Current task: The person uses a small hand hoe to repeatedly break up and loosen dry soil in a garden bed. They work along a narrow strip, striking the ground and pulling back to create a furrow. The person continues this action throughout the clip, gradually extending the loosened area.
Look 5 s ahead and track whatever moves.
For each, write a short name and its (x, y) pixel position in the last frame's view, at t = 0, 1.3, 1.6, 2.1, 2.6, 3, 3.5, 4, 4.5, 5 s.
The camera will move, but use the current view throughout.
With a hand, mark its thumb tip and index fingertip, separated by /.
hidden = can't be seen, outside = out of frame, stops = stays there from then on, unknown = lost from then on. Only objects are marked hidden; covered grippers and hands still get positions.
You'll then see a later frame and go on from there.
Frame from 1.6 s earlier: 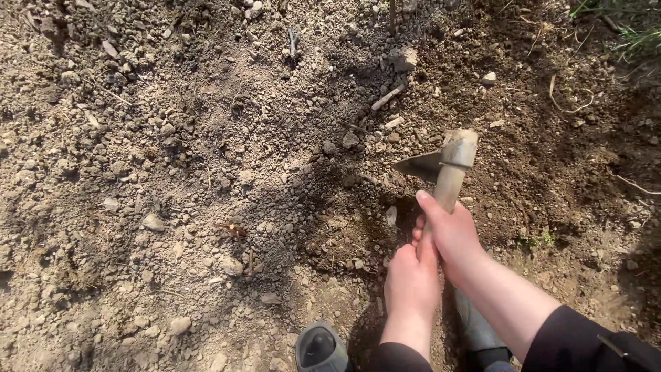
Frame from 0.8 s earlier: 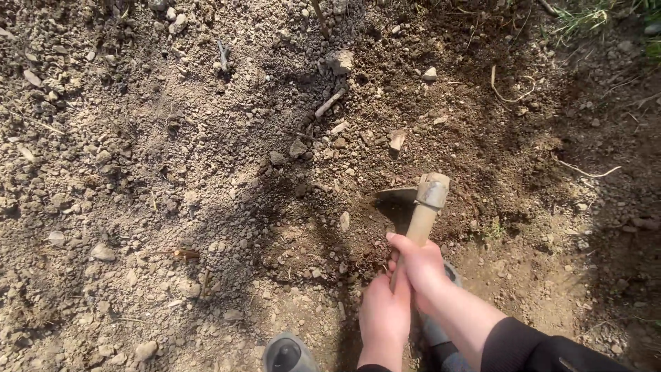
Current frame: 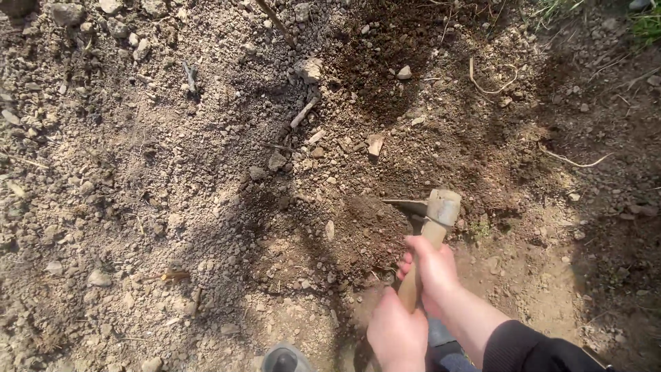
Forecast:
hoe with wooden handle: (434, 234) (474, 134) (421, 191) (403, 199) (390, 243) (386, 246) (438, 245) (475, 223) (492, 250) (555, 217)
left hand: (415, 300)/(401, 306) (434, 183)/(459, 192) (414, 239)/(411, 235) (395, 256)/(387, 259) (395, 299)/(381, 288) (375, 291)/(378, 289) (431, 293)/(426, 294) (466, 275)/(452, 275) (476, 296)/(460, 289) (524, 266)/(506, 257)
right hand: (405, 239)/(414, 248) (435, 155)/(440, 167) (391, 209)/(396, 220) (371, 214)/(379, 227) (365, 257)/(372, 263) (356, 260)/(364, 271) (410, 264)/(418, 271) (438, 235)/(448, 247) (457, 256)/(468, 267) (511, 221)/(523, 238)

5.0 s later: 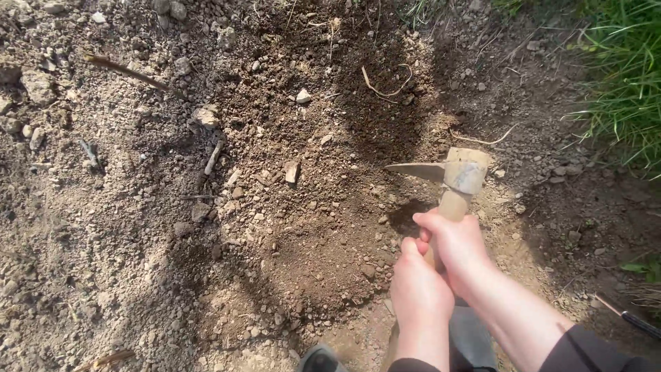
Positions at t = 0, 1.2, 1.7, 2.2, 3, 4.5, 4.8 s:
hoe with wooden handle: (454, 204) (481, 204) (524, 203) (535, 206) (478, 222) (399, 282) (398, 250)
left hand: (442, 261)/(426, 255) (467, 253)/(454, 246) (510, 251)/(489, 248) (504, 250)/(491, 245) (466, 263)/(447, 265) (395, 333)/(385, 332) (389, 303)/(380, 300)
right hand: (414, 219)/(425, 234) (447, 212)/(454, 221) (483, 209)/(492, 216) (494, 208)/(504, 216) (441, 225)/(452, 232) (369, 295)/(378, 307) (364, 263)/(376, 273)

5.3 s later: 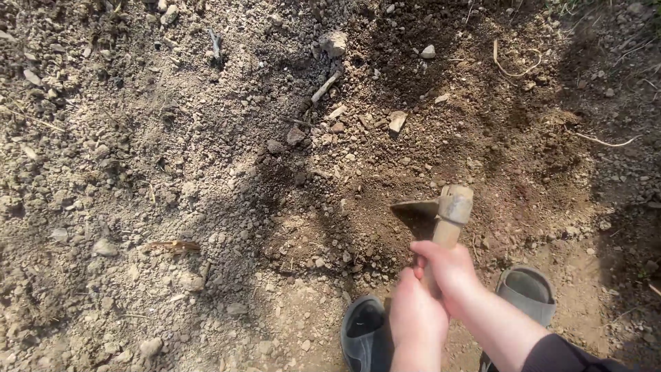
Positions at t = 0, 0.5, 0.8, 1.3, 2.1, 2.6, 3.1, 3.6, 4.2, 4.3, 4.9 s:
hoe with wooden handle: (447, 231) (435, 207) (435, 206) (475, 276) (510, 283) (497, 309) (500, 327) (639, 250) (596, 285) (641, 271) (592, 299)
left hand: (436, 271)/(426, 281) (401, 254)/(407, 261) (416, 267)/(409, 261) (465, 322)/(447, 318) (496, 326)/(480, 324) (465, 356)/(452, 339) (467, 366)/(454, 351) (583, 298)/(567, 280) (565, 320)/(543, 316) (601, 304)/(577, 299) (569, 337)/(548, 327)
right hand: (413, 242)/(424, 252) (415, 200)/(410, 225) (397, 218)/(403, 228) (441, 288)/(454, 298) (474, 285)/(485, 296) (456, 300)/(465, 312) (461, 316)/(469, 323) (581, 244)/(585, 252) (557, 283)/(570, 293) (595, 267)/(610, 276) (553, 295)/(566, 305)

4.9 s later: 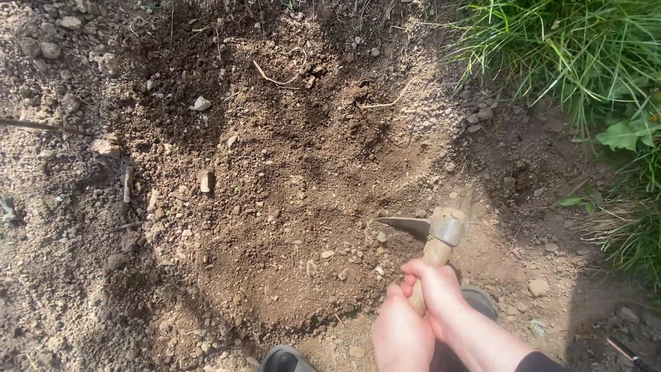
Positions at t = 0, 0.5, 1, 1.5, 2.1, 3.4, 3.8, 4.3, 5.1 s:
hoe with wooden handle: (437, 252) (510, 147) (437, 211) (541, 149) (460, 206) (401, 232) (381, 172) (346, 235) (307, 277)
left hand: (427, 303)/(411, 301) (468, 204)/(458, 199) (437, 267)/(415, 263) (512, 199)/(491, 200) (451, 253)/(436, 258) (396, 299)/(392, 289) (382, 254)/(368, 237) (350, 302)/(345, 292) (311, 339)/(317, 336)
right hand: (403, 267)/(414, 273) (460, 164)/(467, 165) (404, 234)/(411, 236) (493, 164)/(497, 167) (428, 224)/(434, 226) (376, 243)/(378, 255) (351, 197)/(362, 195) (343, 225)/(332, 246) (315, 258)/(301, 291)

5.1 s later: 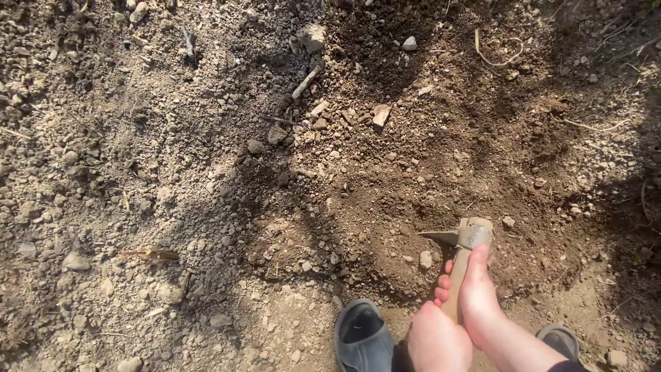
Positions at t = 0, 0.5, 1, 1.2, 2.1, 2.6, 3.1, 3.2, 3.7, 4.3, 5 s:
hoe with wooden handle: (464, 257) (466, 259) (432, 181) (390, 234) (341, 229) (279, 183) (258, 250) (244, 248) (198, 238) (167, 214) (218, 264)
left hand: (452, 315)/(449, 316) (465, 349)/(462, 347) (432, 276)/(428, 271) (397, 322)/(396, 317) (335, 312)/(333, 302) (292, 263)/(291, 244) (276, 310)/(277, 311) (263, 311)/(266, 310) (227, 299)/(232, 293) (186, 290)/(200, 270) (245, 327)/(246, 322)
right hand: (486, 243)/(447, 267) (494, 246)/(450, 268) (466, 156)/(425, 195) (404, 213)/(383, 249) (355, 212)/(337, 242) (293, 163)/(280, 202) (264, 234)/(256, 270) (249, 232)/(241, 270) (201, 224)/(204, 259) (173, 197)/(174, 239) (214, 252)/(212, 294)

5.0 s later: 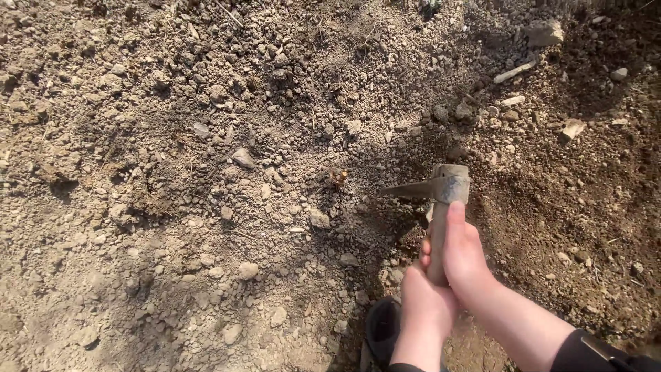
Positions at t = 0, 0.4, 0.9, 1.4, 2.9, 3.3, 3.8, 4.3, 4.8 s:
hoe with wooden handle: (442, 212) (496, 180) (507, 200) (520, 233) (538, 165) (438, 252) (455, 188) (396, 267) (479, 185)
left hand: (450, 276)/(452, 272) (476, 255)/(472, 247) (509, 262)/(499, 266) (516, 301)/(508, 281) (521, 234)/(516, 232) (440, 327)/(443, 318) (460, 279)/(448, 252) (405, 343)/(400, 332) (463, 261)/(466, 255)
right hand: (459, 200)/(428, 236) (521, 174)/(474, 199) (531, 187)/(488, 216) (544, 222)/(499, 245) (568, 155)/(516, 182) (450, 237)/(429, 269) (478, 172)/(437, 210) (407, 260)/(384, 290) (500, 179)/(455, 207)

